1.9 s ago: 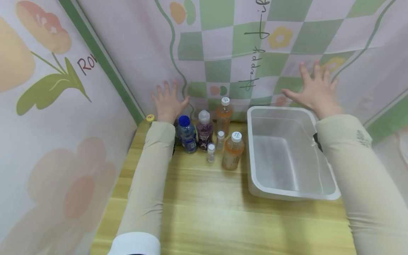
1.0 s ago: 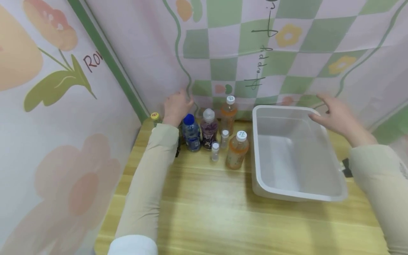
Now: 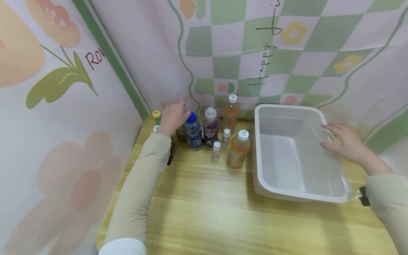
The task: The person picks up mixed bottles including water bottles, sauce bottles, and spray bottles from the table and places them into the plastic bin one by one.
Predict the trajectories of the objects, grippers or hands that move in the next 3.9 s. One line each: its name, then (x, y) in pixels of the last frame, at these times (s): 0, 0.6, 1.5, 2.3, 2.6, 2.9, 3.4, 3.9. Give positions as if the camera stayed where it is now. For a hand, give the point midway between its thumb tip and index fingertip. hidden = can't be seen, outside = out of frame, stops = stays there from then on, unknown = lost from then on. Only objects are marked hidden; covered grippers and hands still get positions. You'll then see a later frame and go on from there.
left hand: (197, 103) (190, 106) (173, 114) (168, 126) (169, 129) (169, 131) (168, 131) (166, 127)
right hand: (331, 133) (325, 138) stops

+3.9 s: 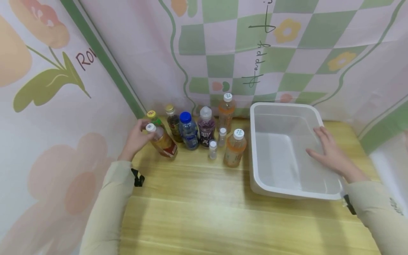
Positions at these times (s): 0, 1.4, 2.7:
amber tea bottle with red label: (163, 141) (182, 122) (251, 107)
left hand: (161, 128) (181, 95) (260, 71)

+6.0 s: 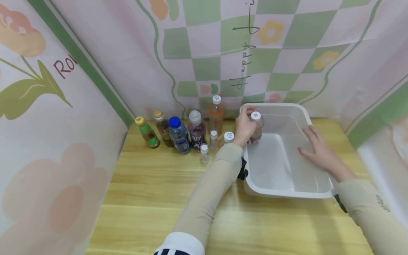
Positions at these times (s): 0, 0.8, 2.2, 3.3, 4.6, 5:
left hand: (264, 115) (264, 120) (266, 117) (282, 120) (232, 124) (235, 128)

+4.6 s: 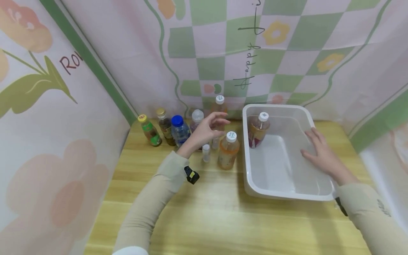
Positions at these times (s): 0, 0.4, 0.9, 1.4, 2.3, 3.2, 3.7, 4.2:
orange drink bottle with white cap: (228, 151) (228, 151) (228, 151) (228, 151) (232, 151) (231, 137) (238, 122) (251, 112)
left hand: (235, 124) (238, 128) (240, 131) (242, 134) (243, 133) (241, 112) (246, 94) (262, 77)

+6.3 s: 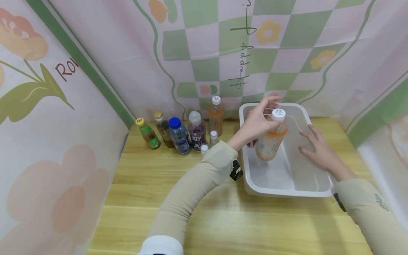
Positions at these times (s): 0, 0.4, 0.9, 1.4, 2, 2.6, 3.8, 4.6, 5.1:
orange drink bottle with white cap: (271, 137) (270, 139) (269, 139) (266, 138) (273, 136) (273, 134) (272, 133) (273, 134) (275, 127)

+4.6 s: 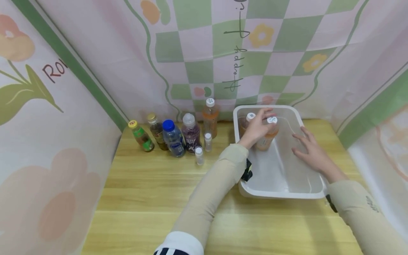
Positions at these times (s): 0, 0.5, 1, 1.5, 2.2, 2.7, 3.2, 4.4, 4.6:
left hand: (283, 116) (281, 114) (277, 115) (278, 118) (273, 124) (255, 115) (230, 103) (144, 97) (141, 103)

